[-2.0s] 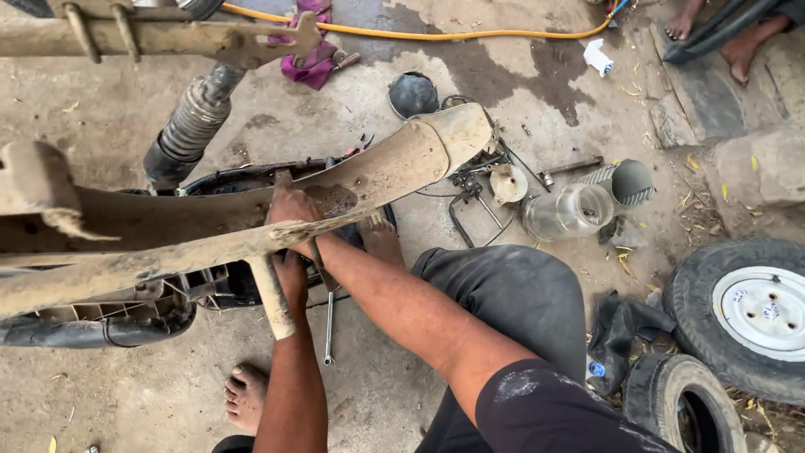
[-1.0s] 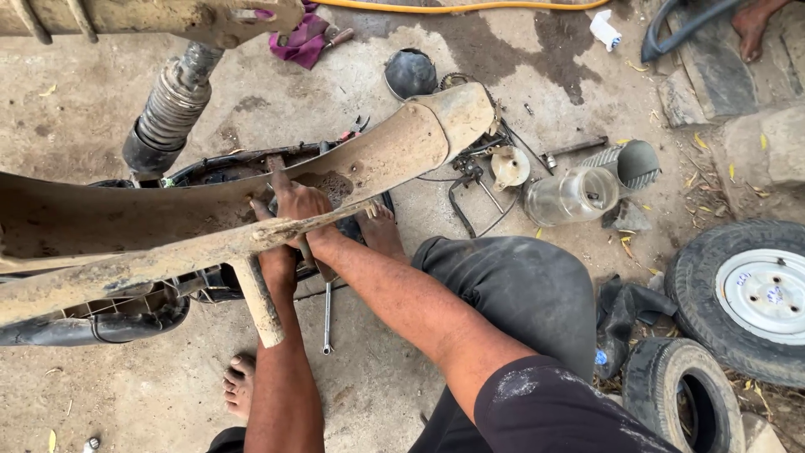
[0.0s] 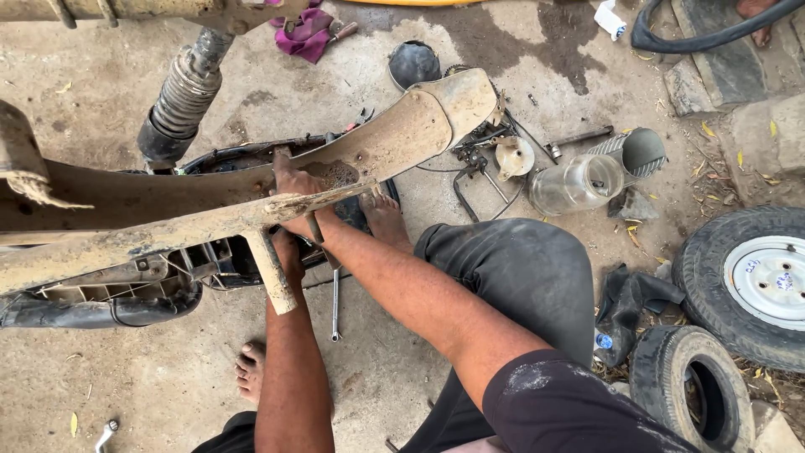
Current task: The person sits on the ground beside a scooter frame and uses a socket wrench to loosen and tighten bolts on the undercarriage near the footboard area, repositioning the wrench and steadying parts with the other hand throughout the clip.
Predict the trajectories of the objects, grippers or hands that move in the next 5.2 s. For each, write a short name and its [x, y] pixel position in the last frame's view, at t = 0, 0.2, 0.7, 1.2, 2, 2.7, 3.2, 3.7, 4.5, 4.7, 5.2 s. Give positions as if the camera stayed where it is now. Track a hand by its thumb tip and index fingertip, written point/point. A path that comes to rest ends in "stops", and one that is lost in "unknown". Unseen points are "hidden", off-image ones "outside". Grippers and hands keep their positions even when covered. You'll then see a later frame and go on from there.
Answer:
green-handled screwdriver: hidden hidden [347, 275] [351, 276] [336, 286] [336, 279] [347, 260] [360, 263] [381, 267] [371, 269] [342, 273]
left hand: [282, 211]/[277, 204] [274, 212]/[271, 205] [292, 191]/[261, 185] [293, 196]/[260, 198] [283, 204]/[282, 205] [288, 199]/[281, 187] [281, 193]/[289, 194] [290, 199]/[291, 190] [292, 211]/[270, 201] [287, 198]/[265, 190] [255, 207]/[263, 184]
right hand: [263, 192]/[279, 157] [267, 197]/[285, 151] [277, 186]/[289, 160] [281, 184]/[294, 154] [271, 188]/[296, 163] [266, 204]/[289, 161] [276, 197]/[293, 159] [283, 188]/[274, 141] [276, 195]/[282, 151] [260, 199]/[258, 149] [255, 179]/[267, 158]

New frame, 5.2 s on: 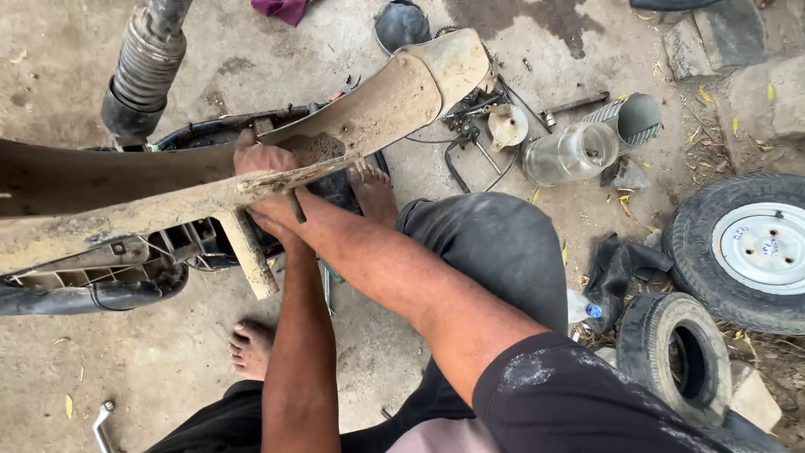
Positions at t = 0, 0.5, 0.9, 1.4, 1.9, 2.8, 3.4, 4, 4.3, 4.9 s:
green-handled screwdriver: [332, 248] [299, 254] [302, 273] [325, 247] [316, 247] [301, 247] [354, 251] [344, 221] [329, 216] [361, 201]
left hand: [238, 181]/[246, 157] [264, 181]/[244, 170] [261, 186]/[255, 172] [256, 181]/[266, 170] [269, 189]/[276, 181] [275, 191]/[272, 179] [270, 179]/[271, 170] [256, 186]/[251, 179] [246, 192]/[222, 191] [262, 193]/[235, 188]
right hand: [235, 151]/[247, 129] [239, 164]/[262, 126] [234, 166]/[255, 135] [240, 170]/[263, 107] [231, 180]/[222, 95] [244, 170]/[251, 133] [244, 165]/[243, 124] [268, 166]/[291, 159] [245, 165]/[276, 143] [265, 158]/[281, 120]

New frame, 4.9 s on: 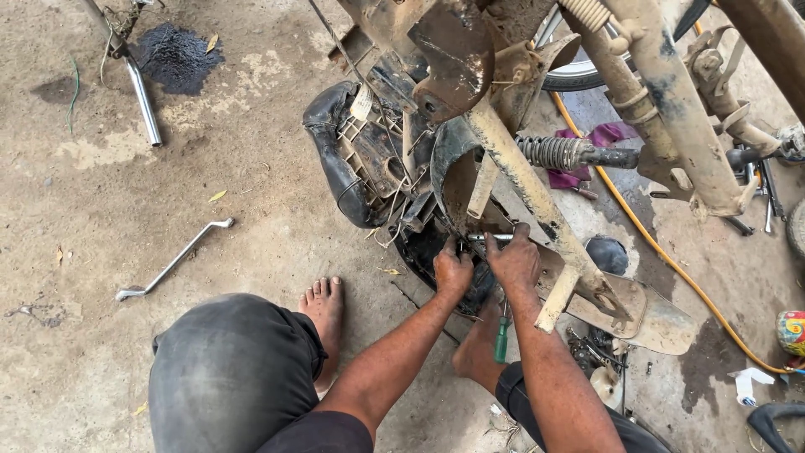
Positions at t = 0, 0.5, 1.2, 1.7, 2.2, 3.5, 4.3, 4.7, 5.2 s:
green-handled screwdriver: [503, 323] [469, 284] [478, 319] [480, 302] hidden hidden [522, 314] hidden hidden
chrome socket wrench: [494, 237] [476, 236] [480, 240] [475, 236] [490, 236] hidden [501, 232] hidden hidden
left hand: [465, 249]/[452, 228] [463, 249]/[456, 228] [466, 253]/[463, 239] [470, 249]/[457, 232] [467, 254]/[456, 237] [479, 234]/[466, 244] [483, 238]/[473, 244] [475, 259]/[478, 256] [474, 254]/[477, 254]
right hand: [489, 236]/[522, 232] [487, 220]/[503, 233] [483, 239]/[507, 245] [478, 226]/[517, 221] [479, 239]/[517, 225] [498, 232]/[513, 234] [486, 223]/[516, 217] [499, 232]/[514, 218] [498, 233]/[508, 211]

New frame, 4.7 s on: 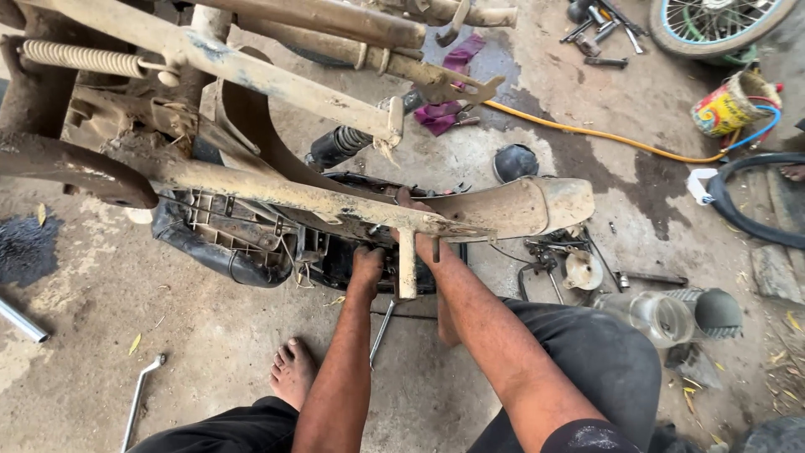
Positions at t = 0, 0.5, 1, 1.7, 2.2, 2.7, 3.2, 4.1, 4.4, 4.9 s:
green-handled screwdriver: hidden hidden hidden [427, 306] [410, 297] [397, 322] [401, 285] [417, 303] [426, 305] [431, 297]
chrome socket wrench: hidden hidden hidden [398, 207] [391, 214] [385, 220] stops
left hand: [387, 246]/[391, 240] [383, 243]/[387, 240] [382, 245]/[373, 230] [375, 257]/[369, 256] [378, 251]/[374, 251] [378, 246]/[366, 229] [386, 246]/[379, 234] [385, 233]/[372, 243] [390, 232]/[381, 243] [389, 239]/[378, 243]
right hand: [394, 209]/[400, 189] [392, 211]/[386, 188] [380, 212]/[392, 189] [383, 202]/[398, 190] [380, 201]/[393, 196] [381, 202]/[389, 195] [390, 211]/[387, 209] [388, 219]/[408, 216] [389, 223]/[415, 221] [387, 216]/[404, 199]

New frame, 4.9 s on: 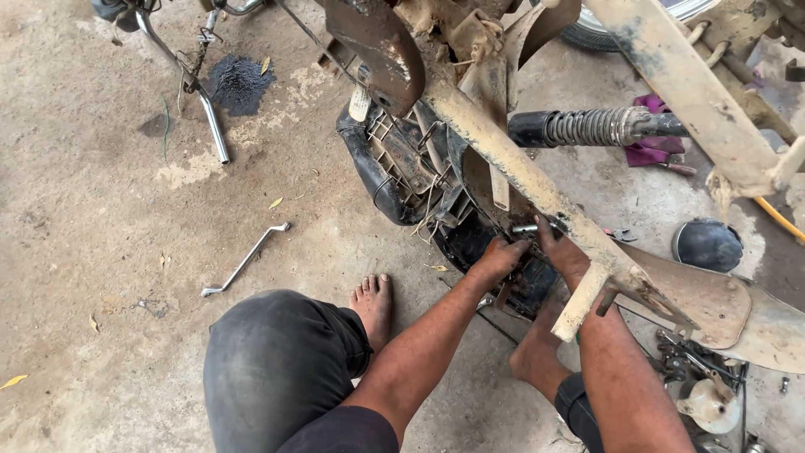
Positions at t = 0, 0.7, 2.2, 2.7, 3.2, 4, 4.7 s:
green-handled screwdriver: [531, 323] [547, 318] [493, 305] [511, 334] [576, 336] [553, 319] [527, 307]
left hand: [525, 244]/[508, 239] [514, 253]/[496, 234] [520, 243]/[514, 234] [531, 243]/[520, 222] [531, 245]/[518, 233] [506, 244]/[490, 226] [521, 246]/[506, 226]
right hand: [537, 221]/[563, 214] [531, 224]/[566, 215] [536, 213]/[597, 205] [523, 217]/[562, 212] [536, 219]/[571, 213] [535, 224]/[574, 211] [533, 219]/[562, 214]

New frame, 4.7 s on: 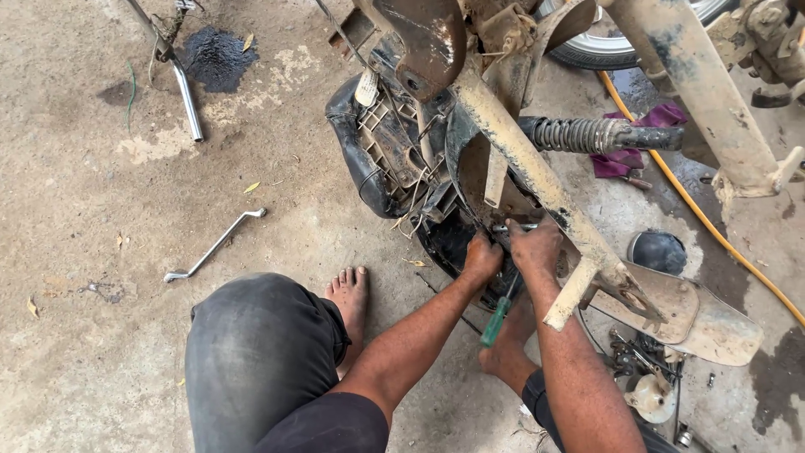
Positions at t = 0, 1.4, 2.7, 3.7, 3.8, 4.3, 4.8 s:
green-handled screwdriver: [502, 306] hidden [514, 324] [496, 313] [498, 314] [507, 316] [509, 313]
right hand: [512, 221]/[540, 218] [515, 227]/[554, 220] [528, 223]/[532, 237] [534, 225]/[543, 227] [533, 224]/[545, 224] [530, 218]/[544, 220] [522, 219]/[544, 219]

